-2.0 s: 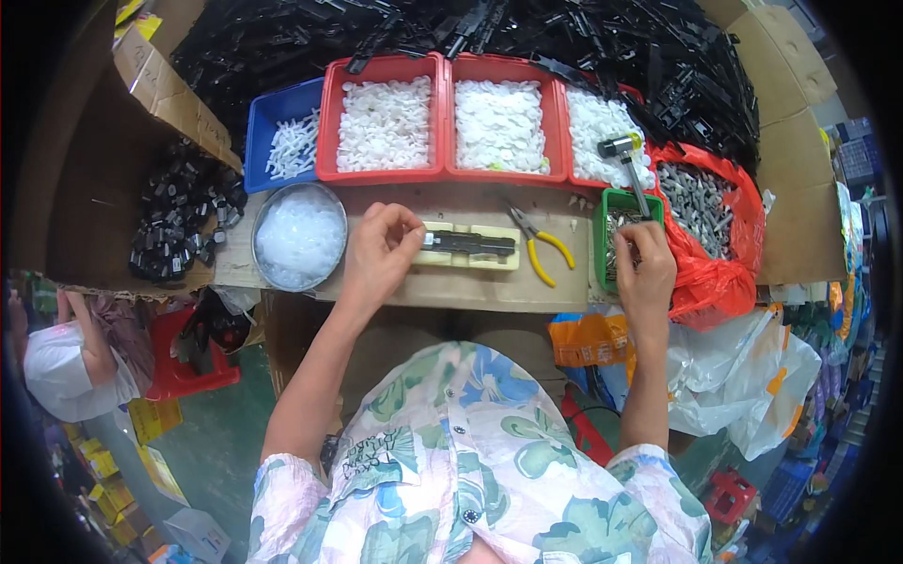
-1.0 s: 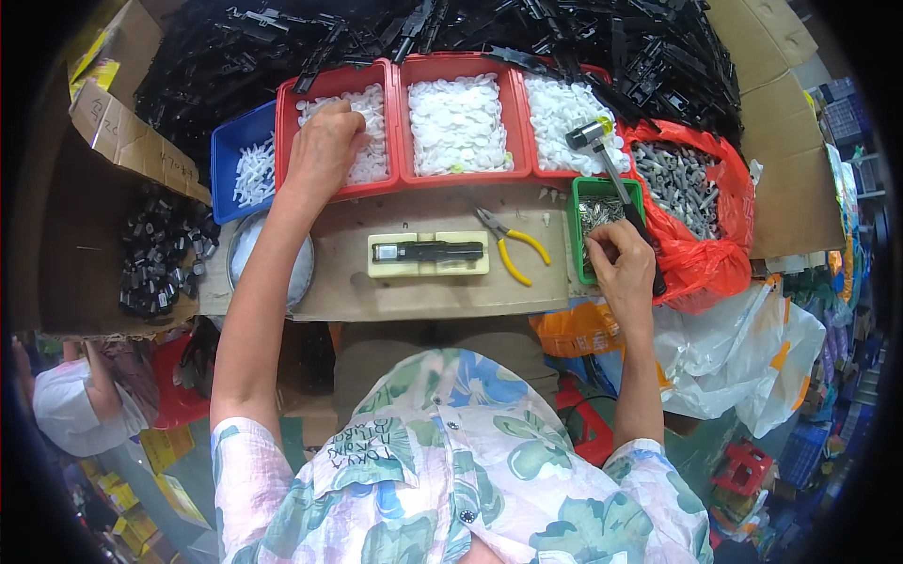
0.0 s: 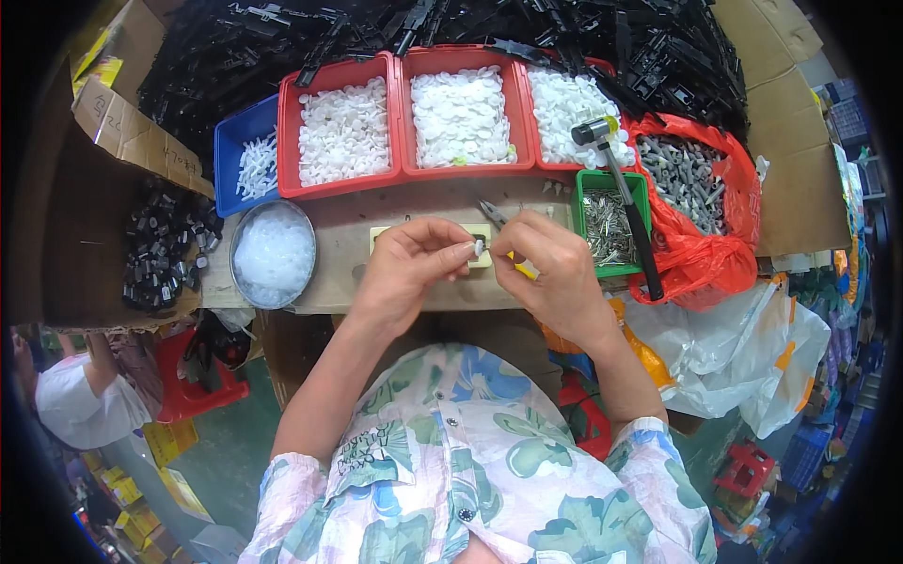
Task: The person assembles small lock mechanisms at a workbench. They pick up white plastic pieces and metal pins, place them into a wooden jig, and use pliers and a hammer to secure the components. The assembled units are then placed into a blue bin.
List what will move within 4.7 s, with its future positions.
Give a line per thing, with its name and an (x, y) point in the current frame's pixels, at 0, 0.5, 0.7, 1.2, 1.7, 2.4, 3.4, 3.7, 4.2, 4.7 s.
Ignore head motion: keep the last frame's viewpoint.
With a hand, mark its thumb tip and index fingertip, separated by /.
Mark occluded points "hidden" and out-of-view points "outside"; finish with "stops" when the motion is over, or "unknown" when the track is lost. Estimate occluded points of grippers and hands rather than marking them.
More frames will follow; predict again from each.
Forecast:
small white plastic gear: (478, 248) (471, 267) (470, 275) (452, 270) (416, 253) (408, 245) stops
thin metal pin: (488, 250) (480, 266) (474, 268) (459, 271) (427, 253) hidden hidden hidden hidden hidden
thin metal pin: hidden hidden hidden hidden hidden hidden hidden (592, 226) (529, 220) (520, 218)
left hand: (465, 250)/(465, 238) (464, 272)/(459, 264) (467, 282)/(460, 275) (451, 281)/(455, 253) (416, 274)/(407, 237) (409, 274)/(411, 249) (473, 132)/(479, 118) (483, 127)/(488, 118) (510, 199)/(513, 194) (510, 221)/(513, 215)
right hand: (500, 262)/(507, 255) (496, 275)/(499, 270) (490, 280)/(493, 277) (468, 276)/(468, 267) (436, 256)/(437, 247) (426, 241)/(428, 233) (597, 232)/(597, 228) (599, 231)/(602, 228) (541, 227)/(542, 220) (528, 231)/(531, 221)

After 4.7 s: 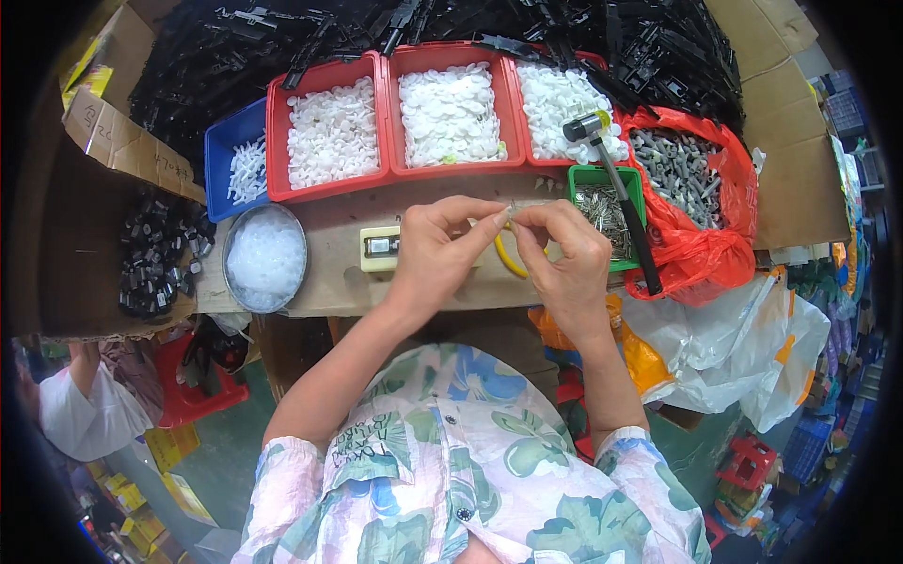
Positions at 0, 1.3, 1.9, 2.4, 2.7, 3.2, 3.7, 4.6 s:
small white plastic gear: (508, 210) (418, 244) (416, 247) hidden hidden hidden hidden hidden
small white plastic gear: hidden hidden hidden hidden hidden hidden (522, 196) (510, 233)
thin metal pin: (511, 216) (424, 244) hidden hidden hidden hidden hidden hidden
thin metal pin: hidden hidden hidden hidden hidden (593, 220) (531, 209) (513, 230)
left hand: (500, 220)/(504, 213) (413, 279)/(410, 263) (414, 277)/(419, 256) (436, 253)/(438, 239) (526, 161)/(528, 154) (535, 139)/(537, 135) (505, 203)/(503, 195) (497, 230)/(502, 240)
right hand: (519, 229)/(522, 219) (436, 242)/(435, 235) (430, 244)/(432, 240) (588, 229)/(590, 221) (596, 232)/(598, 229) (595, 227)/(598, 224) (537, 224)/(545, 226) (515, 232)/(514, 222)

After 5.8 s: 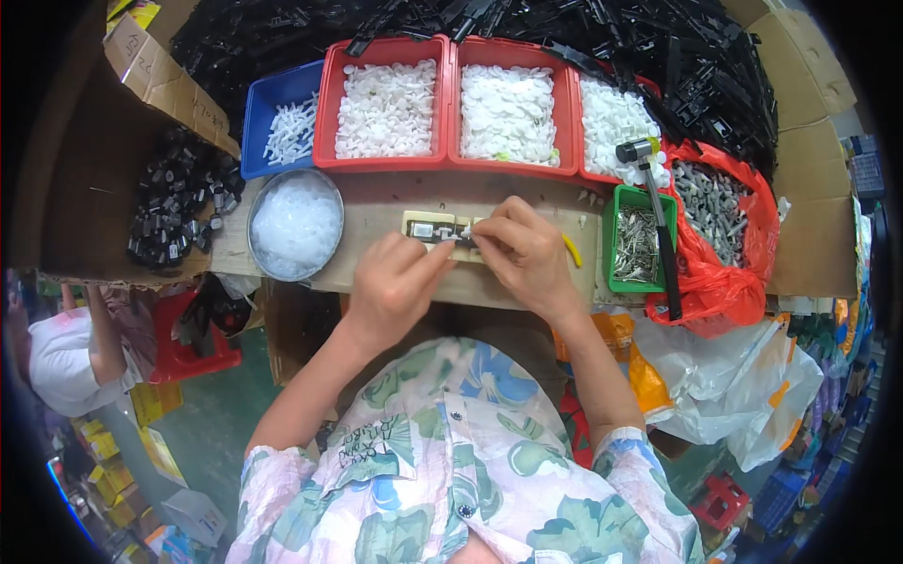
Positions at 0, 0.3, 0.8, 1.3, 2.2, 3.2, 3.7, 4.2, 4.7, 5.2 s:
white plastic plunger: hidden hidden hidden hidden hidden (310, 127) (333, 208) (341, 215) (310, 267) (313, 267)
gray plastic cylinder piece: hidden hidden hidden hidden hidden (689, 209) (655, 213) (544, 238) (527, 251) (514, 259)
left hand: (445, 264)/(450, 239) (446, 273)/(459, 251) (450, 274)/(461, 246) (438, 272)/(451, 239) (287, 131)/(282, 121) (301, 133)/(302, 124) (324, 210)/(326, 202) (324, 219)/(324, 208) (299, 273)/(297, 265) (302, 273)/(299, 265)
right hand: (479, 241)/(482, 234) (478, 246)/(479, 239) (477, 246)/(482, 244) (704, 198)/(707, 188) (727, 214)/(727, 187) (690, 220)/(691, 201) (657, 222)/(650, 203) (562, 242)/(545, 228) (540, 254)/(528, 240) (525, 263)/(513, 248)

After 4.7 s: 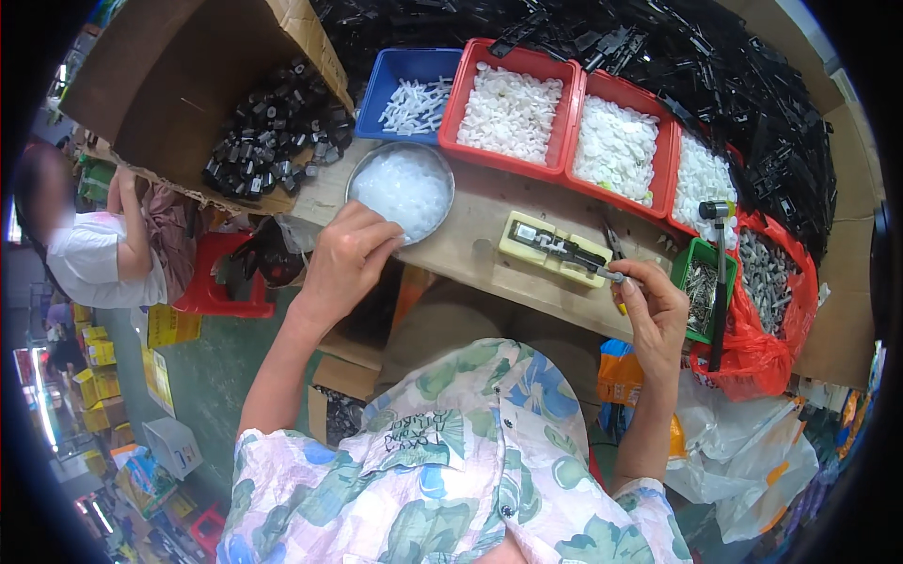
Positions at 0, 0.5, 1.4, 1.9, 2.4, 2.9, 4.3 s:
white plastic plunger: (405, 237) (408, 238) (528, 257) (548, 262) (550, 270) (560, 281) (569, 251)
gray plastic cylinder piece: (611, 275) (597, 280) (566, 276) (578, 278) (573, 280) (592, 288) (585, 260)
left hand: (392, 239)/(394, 231) (394, 241)/(394, 232) (509, 256)/(515, 245) (529, 258)/(534, 246) (537, 257)/(542, 251) (551, 291)/(555, 269) (562, 253)/(568, 243)
right hand: (622, 280)/(613, 266) (607, 285)/(599, 270) (576, 299)/(574, 276) (590, 301)/(587, 282) (589, 301)/(582, 280) (610, 292)/(605, 278) (599, 269)/(602, 259)

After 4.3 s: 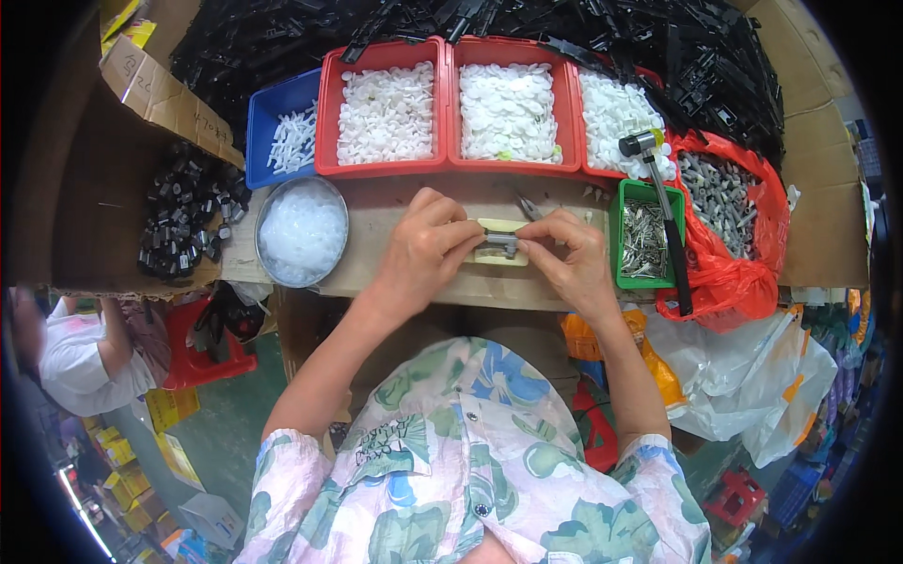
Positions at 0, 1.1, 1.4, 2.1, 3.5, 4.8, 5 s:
black plastic cover: hidden hidden hidden (696, 90) (481, 211) (430, 239) (422, 236)
white plastic plunger: (483, 237) (453, 237) (462, 237) (462, 237) (462, 237) hidden hidden
gray plastic cylinder piece: (502, 241) (479, 240) (496, 242) (496, 242) (496, 242) hidden hidden
left hand: (477, 240)/(479, 228) (453, 268)/(463, 250) (457, 266)/(466, 248) (445, 261)/(450, 240) (462, 283)/(462, 267) (457, 297)/(463, 282) (447, 298)/(452, 283)
right hand: (525, 245)/(524, 233) (493, 243)/(470, 230) (521, 214)/(504, 201) (692, 92)/(692, 76) (492, 230)/(489, 201) (470, 261)/(464, 224) (467, 256)/(460, 222)

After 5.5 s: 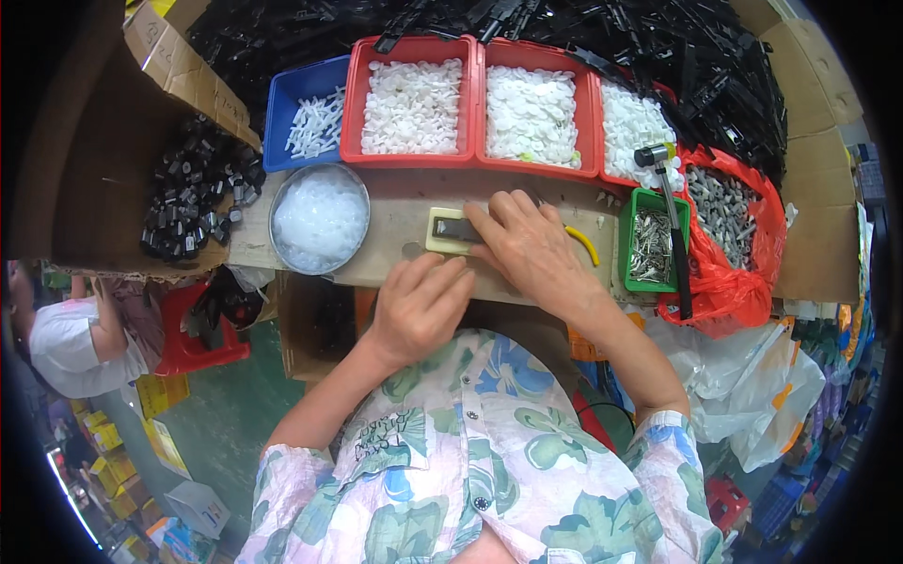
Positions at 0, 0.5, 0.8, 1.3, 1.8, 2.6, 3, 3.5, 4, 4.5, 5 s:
black plastic mechanism housing: (466, 233) (466, 233) (466, 233) (466, 233) (466, 233) (466, 233) (466, 233) (466, 233) (466, 233) (466, 233) (488, 199)
black plastic cover: (466, 230) (511, 253) (511, 253) (511, 253) (511, 253) (511, 253) (511, 253) (511, 253) (511, 253) (511, 253) (498, 212)
small mallet with black handle: (670, 204) (672, 203) (664, 214) (612, 279) (569, 277) (560, 279) (560, 268) (515, 262) (561, 272) (669, 166) (683, 184)
left hand: (459, 291)/(468, 277) (500, 282)/(501, 225) (498, 281)/(496, 221) (498, 275)/(493, 219) (501, 275)/(494, 219) (501, 277)/(494, 221) (511, 303)/(513, 253) (508, 297)/(511, 257) (479, 298)/(483, 266) (494, 260)/(515, 225) (494, 231)/(508, 183)
right hand: (482, 249)/(484, 213) (666, 204)/(678, 191) (652, 221)/(662, 196) (584, 279)/(595, 235) (570, 287)/(575, 242) (563, 279)/(572, 242) (558, 270)/(564, 224) (531, 260)/(526, 212) (544, 267)/(545, 225) (661, 163)/(668, 154) (566, 267)/(575, 243)

